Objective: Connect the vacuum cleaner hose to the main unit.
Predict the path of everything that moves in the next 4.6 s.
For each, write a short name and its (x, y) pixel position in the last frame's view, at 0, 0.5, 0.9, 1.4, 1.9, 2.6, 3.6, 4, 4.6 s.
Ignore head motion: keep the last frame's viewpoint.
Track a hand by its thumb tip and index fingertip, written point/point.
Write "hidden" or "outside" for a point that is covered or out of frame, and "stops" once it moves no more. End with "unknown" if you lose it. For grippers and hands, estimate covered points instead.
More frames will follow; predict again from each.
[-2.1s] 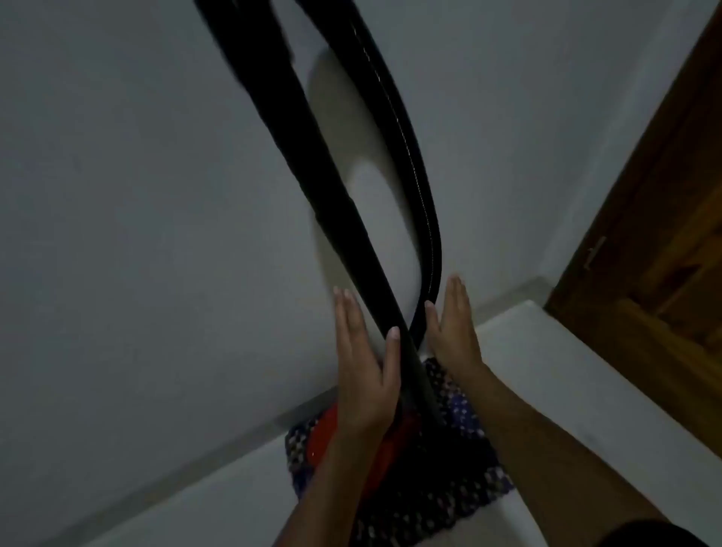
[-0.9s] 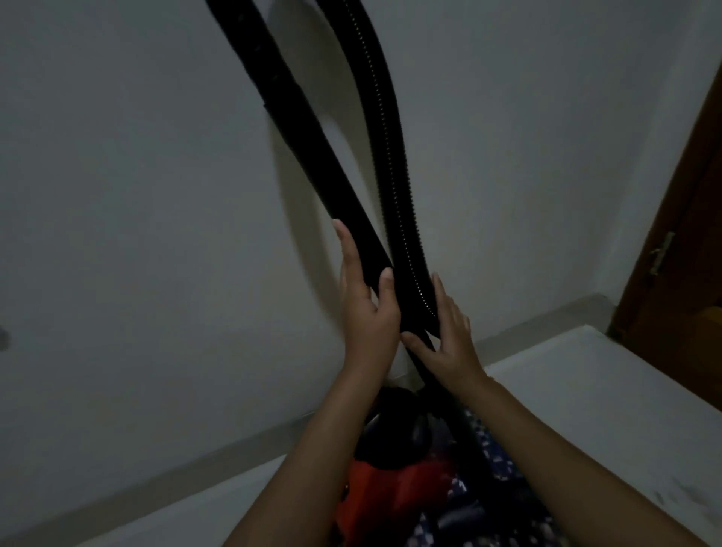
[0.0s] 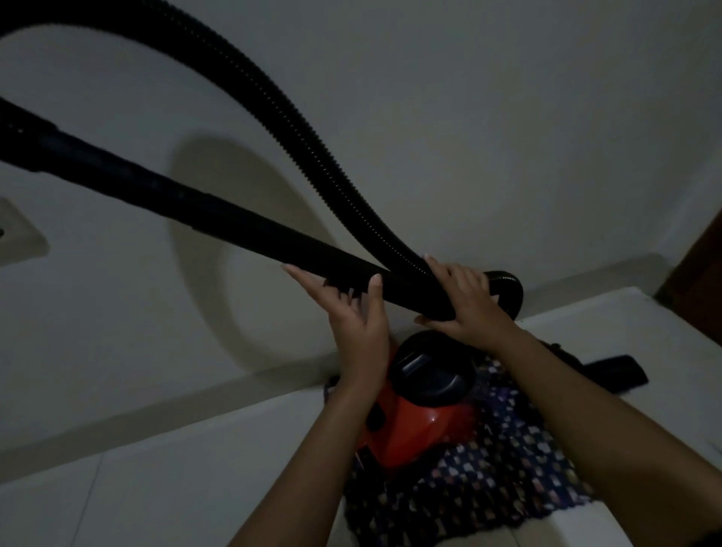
red and black vacuum cleaner canister: (417, 404) (419, 405) (406, 419) (327, 495) outside outside outside outside outside
black vacuum wand with hose and floor nozzle: (327, 263) (372, 256) (375, 243) outside hidden outside outside outside outside
left hand: (375, 277)/(289, 261) (441, 363)/(432, 327) (422, 381)/(426, 341) (352, 408)/(396, 343) unknown
right hand: (415, 316)/(424, 252) (429, 300)/(438, 239) (421, 288)/(434, 215) (368, 135)/outside unknown

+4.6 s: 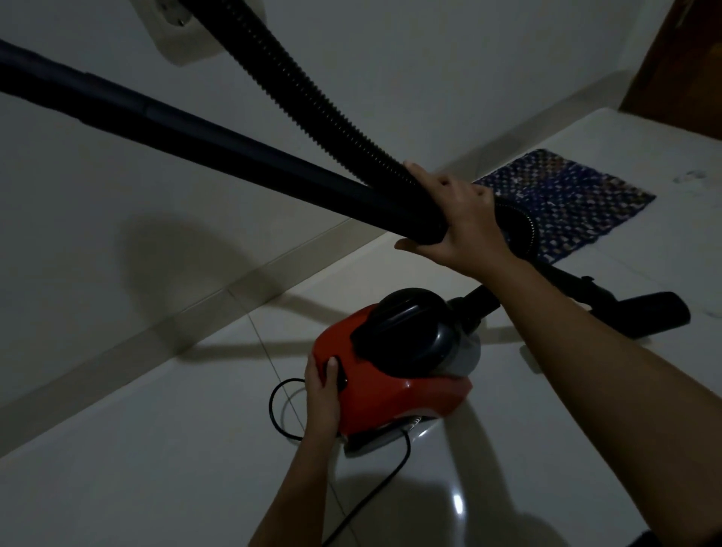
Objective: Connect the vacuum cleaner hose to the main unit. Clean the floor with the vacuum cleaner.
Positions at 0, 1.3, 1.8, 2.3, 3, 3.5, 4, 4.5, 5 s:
black vacuum wand with hose and floor nozzle: (350, 200) (373, 200) (414, 219) (509, 381) (515, 506) (627, 469) outside outside outside
left hand: (335, 353)/(317, 344) (337, 218)/(354, 176) (407, 206)/(412, 188) (521, 397)/(554, 395) outside/(552, 500) outside/(704, 438) outside outside outside
right hand: (396, 241)/(410, 162) (407, 239)/(404, 165) (429, 234)/(435, 183) (519, 321)/(580, 342) (517, 404)/(531, 402) (597, 369)/(595, 366) (702, 320)/(699, 313) outside outside

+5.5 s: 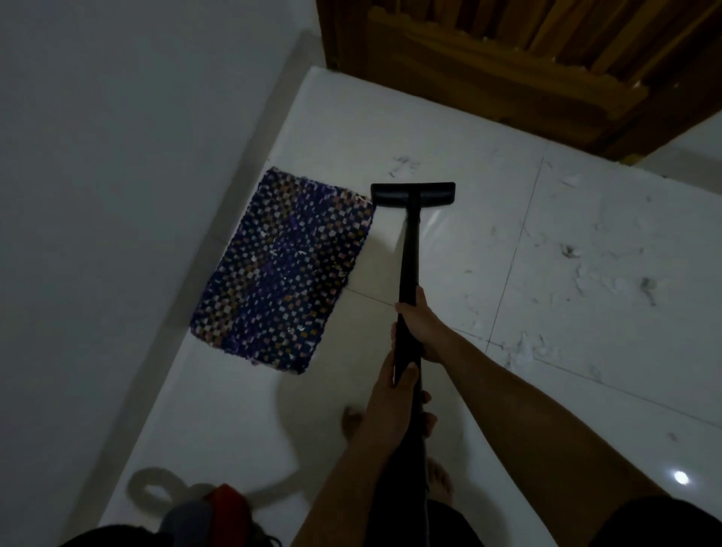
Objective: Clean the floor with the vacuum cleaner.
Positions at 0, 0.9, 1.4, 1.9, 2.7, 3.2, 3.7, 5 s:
black vacuum wand with hose and floor nozzle: (407, 347) (363, 215) (339, 185) (353, 226) (396, 332) (437, 266) (482, 258) (547, 279)
left hand: (417, 363)/(413, 344) (366, 210)/(364, 203) (342, 176)/(339, 170) (357, 229)/(350, 215) (403, 349)/(397, 326) (448, 265)/(441, 256) (499, 254)/(494, 245) (577, 275)/(571, 268)
right hand: (397, 307)/(417, 282) (346, 184)/(367, 169) (326, 158)/(343, 144) (340, 191)/(360, 179) (395, 298)/(415, 280) (436, 234)/(450, 223) (485, 225)/(498, 216) (551, 242)/(563, 232)

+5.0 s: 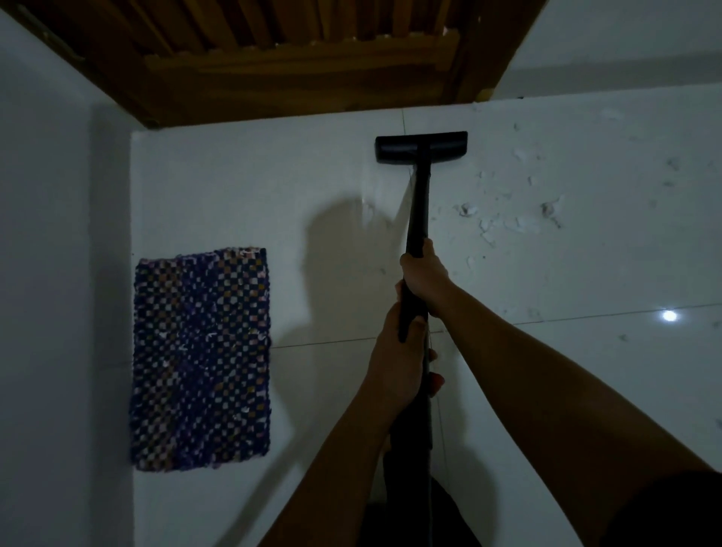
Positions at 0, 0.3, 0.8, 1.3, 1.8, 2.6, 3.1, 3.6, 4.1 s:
black vacuum wand with hose and floor nozzle: (413, 305) (403, 354) (384, 445) (412, 513) outside outside outside outside outside
left hand: (422, 311)/(422, 294) (410, 372)/(406, 345) (394, 486)/(393, 448) outside/(420, 520) outside outside outside outside outside
right hand: (409, 256)/(421, 233) (398, 304)/(412, 277) (381, 384)/(397, 347) (399, 441)/(415, 396) (424, 509)/(439, 456) outside outside outside outside/(439, 541)

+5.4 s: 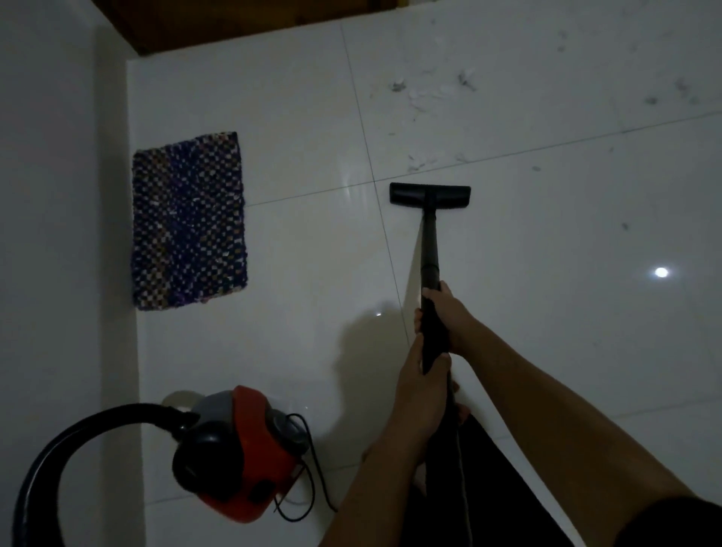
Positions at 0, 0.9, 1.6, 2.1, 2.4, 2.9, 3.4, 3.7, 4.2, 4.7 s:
black vacuum wand with hose and floor nozzle: (434, 333) (431, 198) (400, 109) (409, 56) (416, 30) (437, 9) (463, 16) (472, 29) (484, 65) (510, 106)
left hand: (448, 350)/(436, 319) (445, 190)/(432, 180) (408, 93)/(400, 84) (415, 34)/(406, 33) (426, 1)/(418, 4) outside outside outside (503, 28)/(487, 30) (536, 75)/(518, 74)
right hand: (421, 293)/(421, 287) (414, 177)/(415, 169) (389, 97)/(392, 92) (397, 39)/(403, 37) (405, 15)/(407, 14) outside (451, 6)/(458, 6) (459, 18)/(464, 17) (471, 52)/(479, 50) (494, 87)/(498, 88)

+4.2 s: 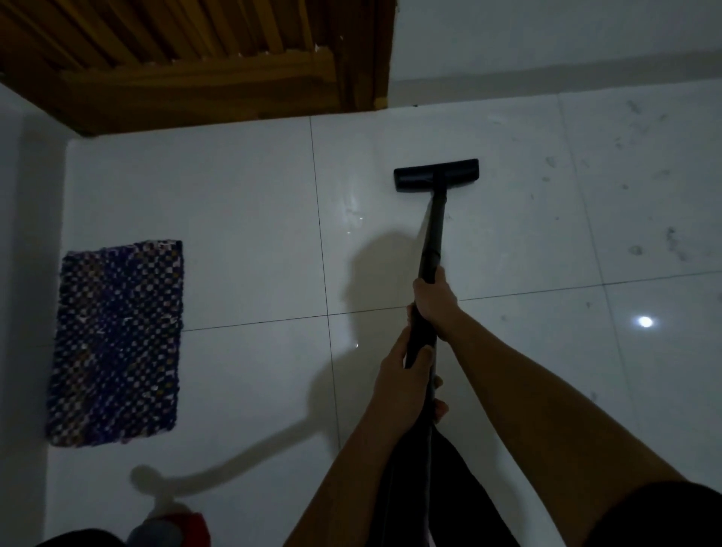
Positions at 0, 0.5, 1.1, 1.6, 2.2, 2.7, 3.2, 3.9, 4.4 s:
black vacuum wand with hose and floor nozzle: (422, 329) (448, 384) (447, 445) (435, 532) outside outside outside outside outside
left hand: (432, 345)/(420, 315) (467, 413)/(452, 378) (464, 484)/(451, 442) outside/(442, 540) outside outside outside outside outside
right hand: (417, 283)/(430, 264) (439, 330)/(449, 313) (436, 384)/(446, 359) (427, 457)/(440, 425) (451, 542)/(464, 501) outside/(506, 522) outside outside (601, 513)/(618, 477)

